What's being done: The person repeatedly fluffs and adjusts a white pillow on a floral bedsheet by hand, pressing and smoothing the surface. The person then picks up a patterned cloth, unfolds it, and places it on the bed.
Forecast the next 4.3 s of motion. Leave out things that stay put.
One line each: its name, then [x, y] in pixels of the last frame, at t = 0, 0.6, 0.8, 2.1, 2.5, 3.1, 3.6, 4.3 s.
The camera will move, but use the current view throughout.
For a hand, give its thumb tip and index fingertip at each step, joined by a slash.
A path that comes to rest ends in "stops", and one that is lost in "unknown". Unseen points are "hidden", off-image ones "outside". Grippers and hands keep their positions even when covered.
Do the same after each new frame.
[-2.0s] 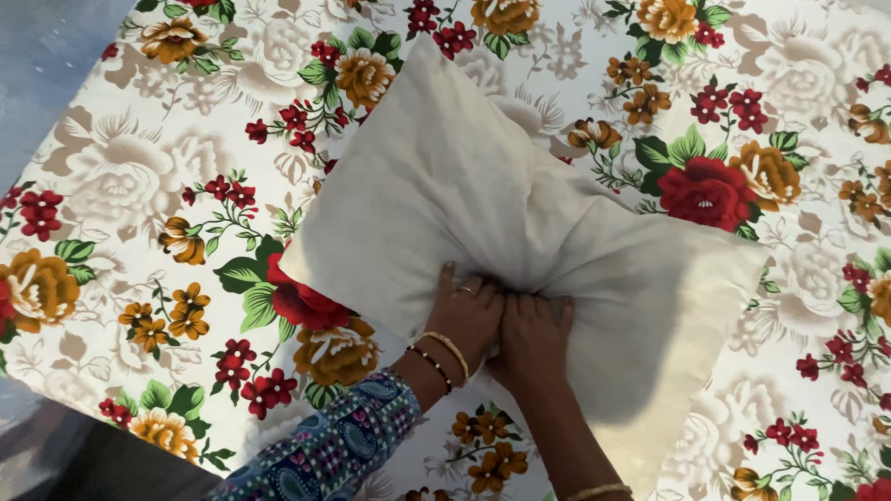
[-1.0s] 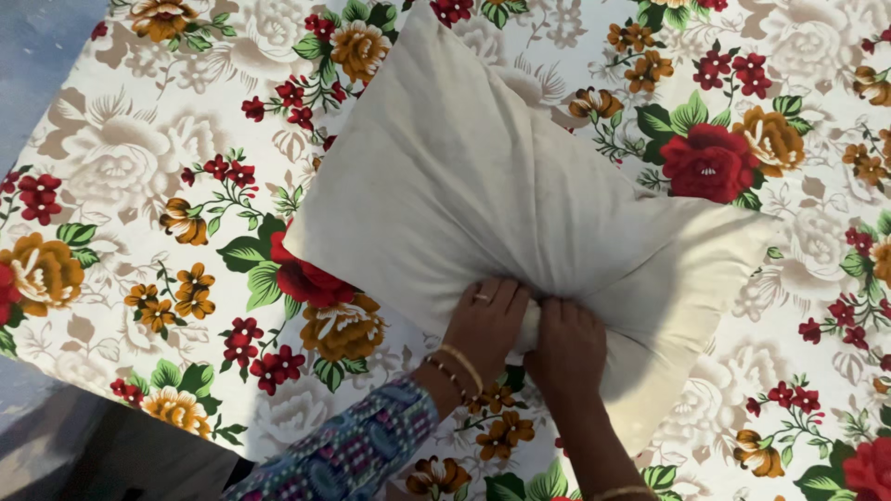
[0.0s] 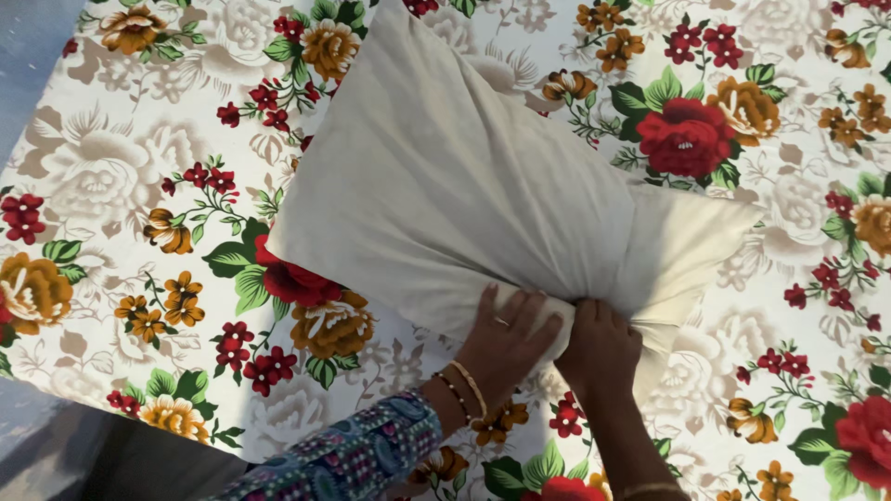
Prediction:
white pillow: [515, 216] [478, 210] [484, 214] [530, 180] [548, 164] [544, 166] [533, 177] [527, 175]
left hand: [534, 357]/[559, 316] [485, 284]/[496, 269] [453, 339]/[479, 288] [391, 300]/[410, 275] [432, 328]/[444, 274] [436, 303]/[446, 287] [429, 318]/[441, 270] [441, 341]/[416, 270]
right hand: [572, 340]/[580, 313] [491, 360]/[524, 298] [511, 410]/[509, 313] [462, 374]/[463, 288] [477, 302]/[474, 275] [478, 383]/[480, 278] [465, 304]/[473, 278] [476, 321]/[454, 247]

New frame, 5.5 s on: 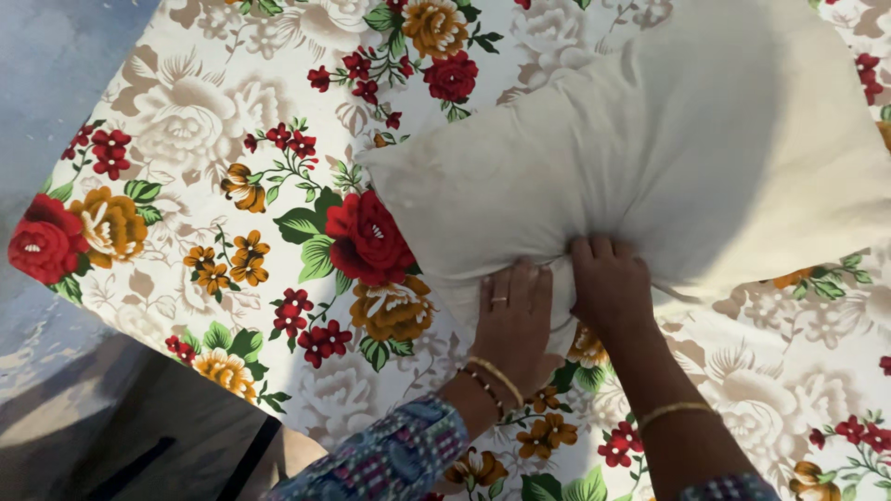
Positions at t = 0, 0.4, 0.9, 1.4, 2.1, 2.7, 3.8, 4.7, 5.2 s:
white pillow: [640, 160] [658, 238] [690, 252] [724, 251] [781, 273] [767, 262] [738, 260] [749, 265] [763, 276]
left hand: [559, 360]/[541, 267] [492, 241]/[510, 210] [541, 277]/[576, 230] [563, 266]/[579, 247] [656, 282]/[693, 230] [661, 302]/[698, 241] [739, 307]/[742, 290] [763, 314]/[760, 286] [769, 317]/[797, 290]
right hand: [582, 290]/[579, 252] [556, 296]/[576, 259] [602, 307]/[630, 231] [631, 283]/[651, 268] [675, 322]/[710, 256] [679, 342]/[726, 267] [730, 318]/[744, 295] [735, 386]/[779, 324] [737, 338]/[762, 326]

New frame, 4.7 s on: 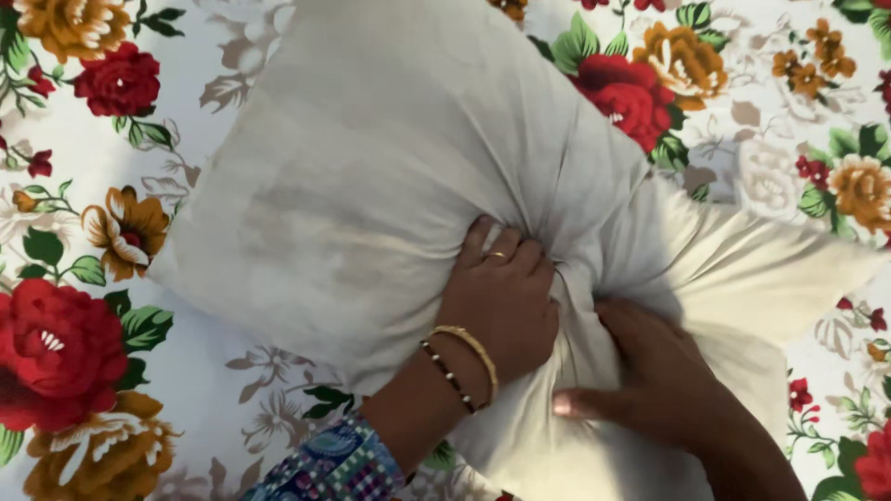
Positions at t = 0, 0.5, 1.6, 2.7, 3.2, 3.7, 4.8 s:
white pillow: [536, 250] [551, 261] [556, 248] [556, 240] [541, 254] [549, 238] [544, 250]
left hand: [556, 309]/[549, 273] [563, 312]/[582, 270] [623, 281]/[620, 271] [610, 381]/[625, 327] [612, 371]/[597, 313] [550, 423]/[567, 353] [577, 381]/[573, 335]
right hand: [559, 406]/[594, 310] [549, 343]/[574, 319] [658, 294]/[699, 257] [632, 417]/[645, 367] [629, 402]/[622, 364] [605, 368]/[610, 326] [657, 328]/[618, 306]

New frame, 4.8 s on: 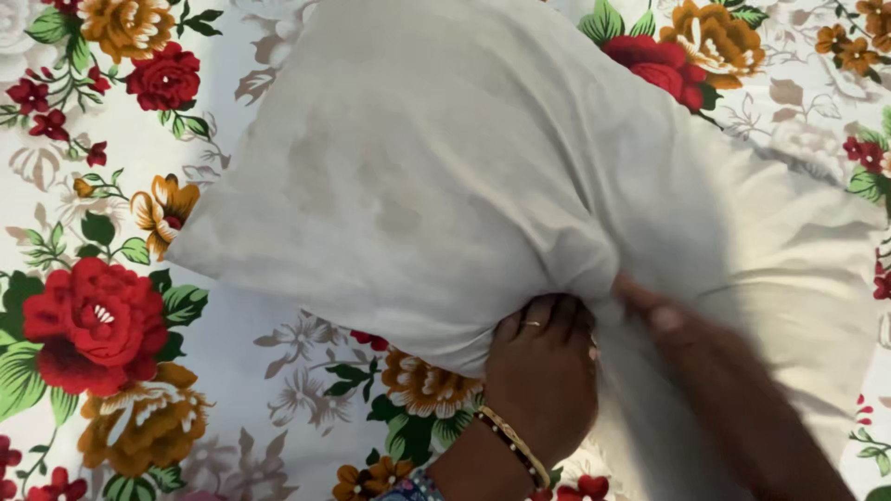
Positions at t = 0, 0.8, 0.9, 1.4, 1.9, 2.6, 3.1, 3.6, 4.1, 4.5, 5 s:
white pillow: [557, 223] [567, 224] [564, 208] [578, 211] [544, 219] [542, 235] [544, 236] [506, 220] [515, 213] [515, 219] [470, 208]
left hand: [586, 357]/[584, 311] [620, 356]/[620, 318] [612, 344]/[605, 331] [612, 373]/[610, 350] [495, 291]/[486, 292] [523, 321]/[544, 267] [526, 345]/[553, 290] [390, 225]/[380, 206] [431, 248]/[448, 204] [431, 252]/[459, 225] [311, 179]/[312, 199]
right hand: [671, 303]/[632, 282] [621, 214]/[609, 243] [619, 227]/[614, 251] [577, 247]/[601, 233] [621, 132]/[642, 124] [484, 187]/[537, 207] [499, 195]/[537, 189] [447, 69]/[486, 94] [386, 98]/[445, 120] [416, 124]/[469, 134] [353, 30]/[403, 45]

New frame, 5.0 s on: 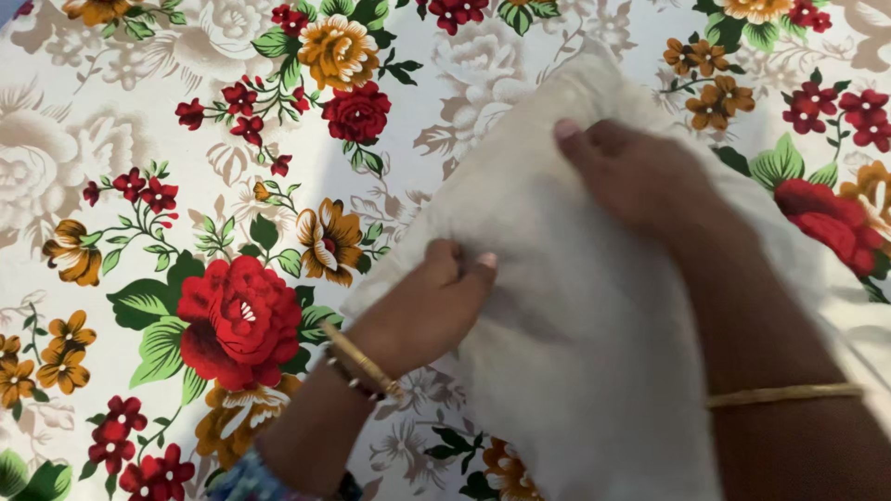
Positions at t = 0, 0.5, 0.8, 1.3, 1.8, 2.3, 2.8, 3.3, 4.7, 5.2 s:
white pillow: [640, 320] [657, 333] [664, 348] [673, 337] [682, 345] [696, 367] [691, 356] outside [660, 324] [642, 329]
left hand: [498, 255]/[473, 264] [533, 251]/[558, 268] [482, 229]/[541, 237] [517, 220]/[553, 233] [637, 313]/[610, 314] [630, 270]/[617, 266] [642, 222]/[653, 159] unknown
right hand: [571, 132]/[592, 144] [555, 172]/[549, 189] [526, 228]/[540, 230] [610, 223]/[616, 196] [668, 273]/[664, 290] [776, 318]/[765, 284] [874, 381]/outside [887, 447]/outside [509, 318]/[534, 282] [539, 282]/[600, 186]

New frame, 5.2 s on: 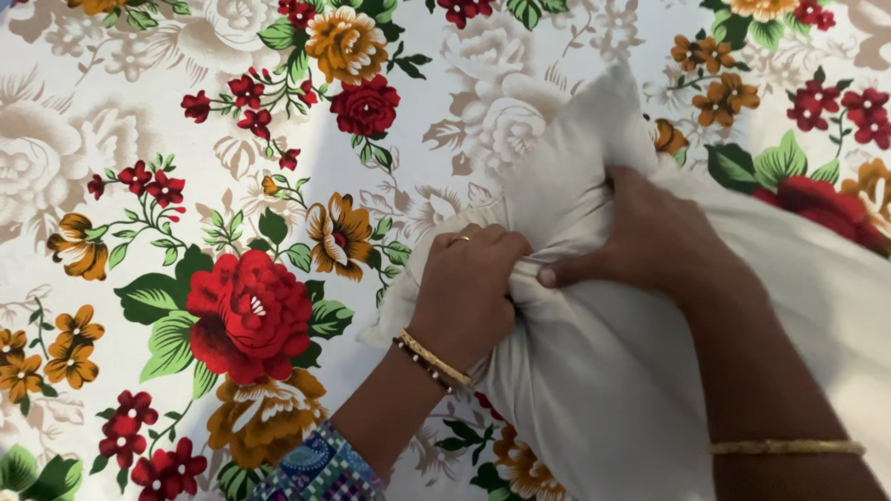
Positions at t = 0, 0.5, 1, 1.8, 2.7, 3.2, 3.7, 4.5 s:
white pillow: [661, 334] [667, 354] [668, 344] [680, 328] [698, 311] [698, 323] [689, 315] [699, 332]
left hand: [499, 292]/[530, 255] [512, 292]/[553, 218] [517, 281]/[529, 189] [523, 325]/[538, 275] [562, 323]/[600, 274] [589, 354]/[598, 325] [615, 366]/[652, 301] [679, 349]/[725, 285]
right hand: [556, 285]/[617, 188] [560, 291]/[589, 233] [555, 225]/[566, 184] [554, 363]/[601, 272] [585, 382]/[638, 294] [618, 393]/[654, 340] [611, 367]/[650, 341] [709, 409]/[741, 355]

